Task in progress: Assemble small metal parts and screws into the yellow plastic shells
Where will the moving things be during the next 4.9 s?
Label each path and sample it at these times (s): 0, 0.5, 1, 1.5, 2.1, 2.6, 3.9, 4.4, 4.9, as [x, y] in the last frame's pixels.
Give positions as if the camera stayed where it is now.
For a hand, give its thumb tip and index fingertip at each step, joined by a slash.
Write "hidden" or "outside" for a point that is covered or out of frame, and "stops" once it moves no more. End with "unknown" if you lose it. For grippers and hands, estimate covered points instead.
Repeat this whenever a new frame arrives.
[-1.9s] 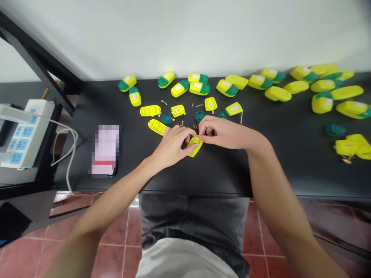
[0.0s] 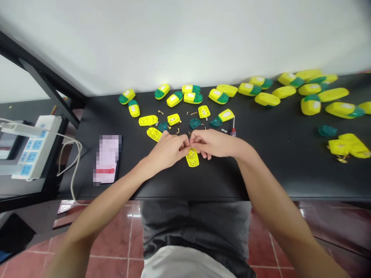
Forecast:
right hand: [193, 148]/[194, 148] [192, 149]/[195, 149] [192, 151]/[194, 151] [190, 152]/[195, 150] [202, 127]/[201, 126] [190, 133]/[187, 134] [192, 132]/[185, 133] [191, 134]/[185, 133] [194, 130]/[187, 129]

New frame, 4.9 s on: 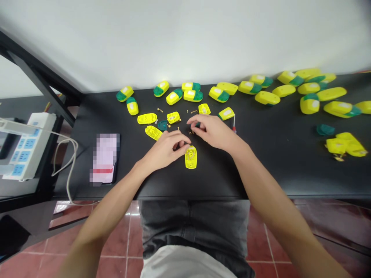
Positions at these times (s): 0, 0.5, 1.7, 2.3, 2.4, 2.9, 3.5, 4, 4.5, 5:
red and blue screwdriver: [234, 128] [234, 128] [234, 128] [234, 128] [234, 128] [234, 128] [234, 128] [254, 142] [227, 159] [225, 159]
tiny metal screw: hidden hidden hidden hidden hidden [196, 122] [193, 121] [193, 123] [204, 143] [205, 146]
left hand: [189, 146]/[190, 147] [172, 128]/[174, 127] [189, 135]/[195, 131] [189, 135]/[192, 138] [189, 135]/[192, 137] [195, 126]/[193, 120] [194, 122]/[189, 117] [193, 125]/[189, 119] [206, 147]/[201, 136] [207, 150]/[203, 140]
right hand: [194, 129]/[186, 128] [209, 108]/[207, 107] [204, 129]/[198, 124] [201, 125]/[196, 120] [201, 125]/[195, 121] [195, 121]/[196, 111] [205, 114]/[210, 112] [249, 148]/[252, 147] [230, 164]/[226, 159] [228, 164]/[224, 160]

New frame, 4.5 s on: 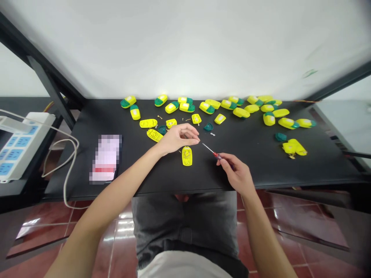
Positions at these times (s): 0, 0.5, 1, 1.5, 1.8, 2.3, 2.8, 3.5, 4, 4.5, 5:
red and blue screwdriver: [217, 156] [216, 156] [216, 156] [216, 156] [215, 156] [220, 147] [215, 142] [205, 140] stops
tiny metal screw: [199, 141] [200, 145] [200, 144] [200, 145] [199, 145] [199, 141] [193, 146] [189, 149] hidden hidden hidden
left hand: [201, 144]/[197, 137] [202, 147]/[198, 140] [201, 147]/[198, 141] [202, 147]/[199, 141] [200, 147]/[198, 142] [199, 144]/[198, 138] [190, 149]/[190, 146] [188, 151]/[187, 152] stops
right hand: [220, 160]/[216, 158] [218, 160]/[215, 159] [218, 161]/[215, 159] [218, 160]/[215, 159] [217, 159]/[214, 157] [224, 151]/[222, 147] [222, 141]/[215, 141] [208, 140]/[205, 142] stops

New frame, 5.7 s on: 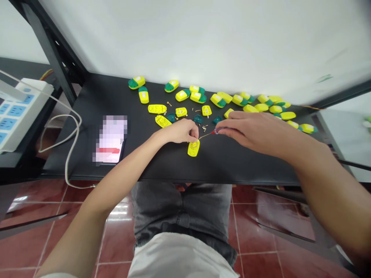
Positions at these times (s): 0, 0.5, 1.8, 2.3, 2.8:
red and blue screwdriver: [219, 130] [217, 131] [214, 134] [213, 134] [215, 137]
left hand: [195, 141]/[195, 143] [196, 141]/[196, 143] [196, 142]/[196, 143] [195, 142]/[195, 144] [173, 147]/[170, 137]
right hand: [220, 131]/[217, 134] [219, 132]/[215, 133] [216, 134]/[214, 136] [215, 135]/[212, 137] [217, 139]/[212, 140]

